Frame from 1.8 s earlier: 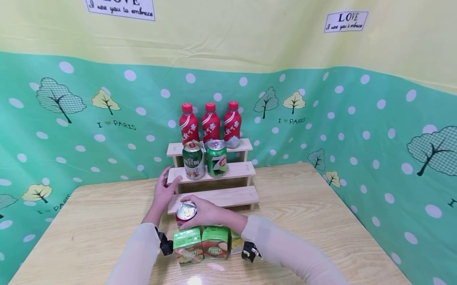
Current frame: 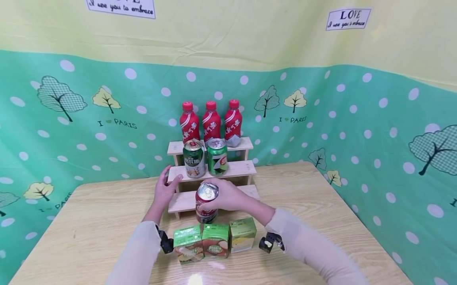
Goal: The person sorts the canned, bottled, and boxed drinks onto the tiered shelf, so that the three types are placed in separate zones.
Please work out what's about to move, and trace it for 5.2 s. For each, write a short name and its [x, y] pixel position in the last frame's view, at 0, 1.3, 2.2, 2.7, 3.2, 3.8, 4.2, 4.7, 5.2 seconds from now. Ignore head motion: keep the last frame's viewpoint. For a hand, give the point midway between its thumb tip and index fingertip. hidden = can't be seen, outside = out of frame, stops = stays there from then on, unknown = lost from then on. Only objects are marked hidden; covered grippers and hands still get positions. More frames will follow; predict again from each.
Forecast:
red cola can: [207, 203] [233, 186] [249, 173] [248, 160] [243, 156] stops
right hand: [197, 197] [225, 176] [244, 163] [243, 150] [238, 145] [235, 143] [236, 143] [239, 144] [246, 152]

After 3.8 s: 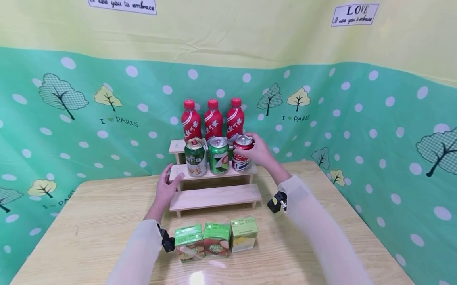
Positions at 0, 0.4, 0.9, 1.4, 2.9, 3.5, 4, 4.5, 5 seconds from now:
right hand: [237, 142] [238, 142] [241, 142] [248, 152] [245, 219] [240, 232] [236, 234] [237, 233] [244, 226]

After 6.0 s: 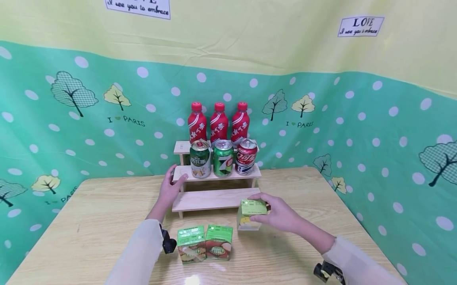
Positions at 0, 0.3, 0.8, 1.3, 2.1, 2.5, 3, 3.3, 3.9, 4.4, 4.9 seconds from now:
yellow juice box: [251, 215] [246, 211] [238, 209] [232, 201] [222, 194] [216, 193] [207, 192] [203, 191] [201, 189] stops
right hand: [246, 211] [241, 208] [232, 203] [226, 196] [215, 189] [208, 187] [200, 186] [196, 184] [194, 181] [193, 180] [199, 179]

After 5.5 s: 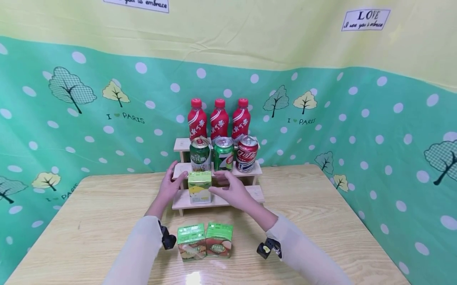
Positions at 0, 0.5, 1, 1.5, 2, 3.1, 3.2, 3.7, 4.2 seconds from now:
green and red juice box: [219, 239] [219, 239] [219, 239] [219, 239] [219, 239] [229, 227] [231, 224] [234, 216] [238, 208]
right hand: [208, 181] [212, 201] [215, 227] [214, 236] [211, 236] [221, 223] [222, 219] [227, 211] [231, 202]

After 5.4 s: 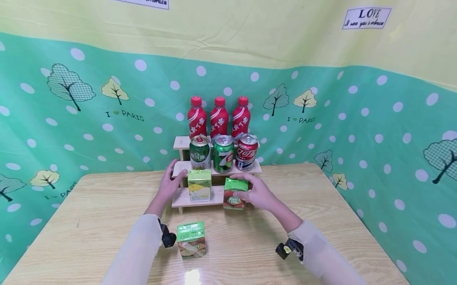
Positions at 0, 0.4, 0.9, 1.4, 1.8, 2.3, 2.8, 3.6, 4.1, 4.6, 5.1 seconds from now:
green and red juice box: [235, 193] [233, 190] [229, 188] [226, 186] stops
right hand: [228, 186] [227, 183] [224, 178] [222, 177] [221, 177] [220, 177] [220, 177] [227, 175] [223, 183] [209, 210] [197, 230]

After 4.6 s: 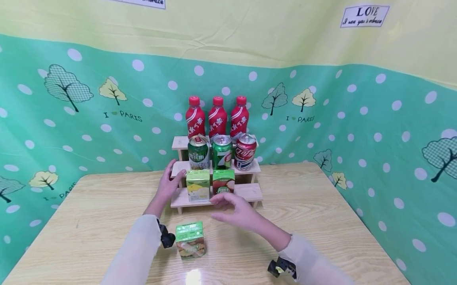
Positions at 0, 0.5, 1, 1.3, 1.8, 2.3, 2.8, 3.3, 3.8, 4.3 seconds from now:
green and tan juice box: [190, 240] [190, 240] [191, 240] [190, 239] [190, 239] [191, 239] [196, 234] [207, 223] [218, 216] [228, 212]
right hand: [207, 210] [195, 230] [188, 237] [185, 237] [184, 237] [185, 237] [189, 232] [200, 220] [211, 213] [221, 207]

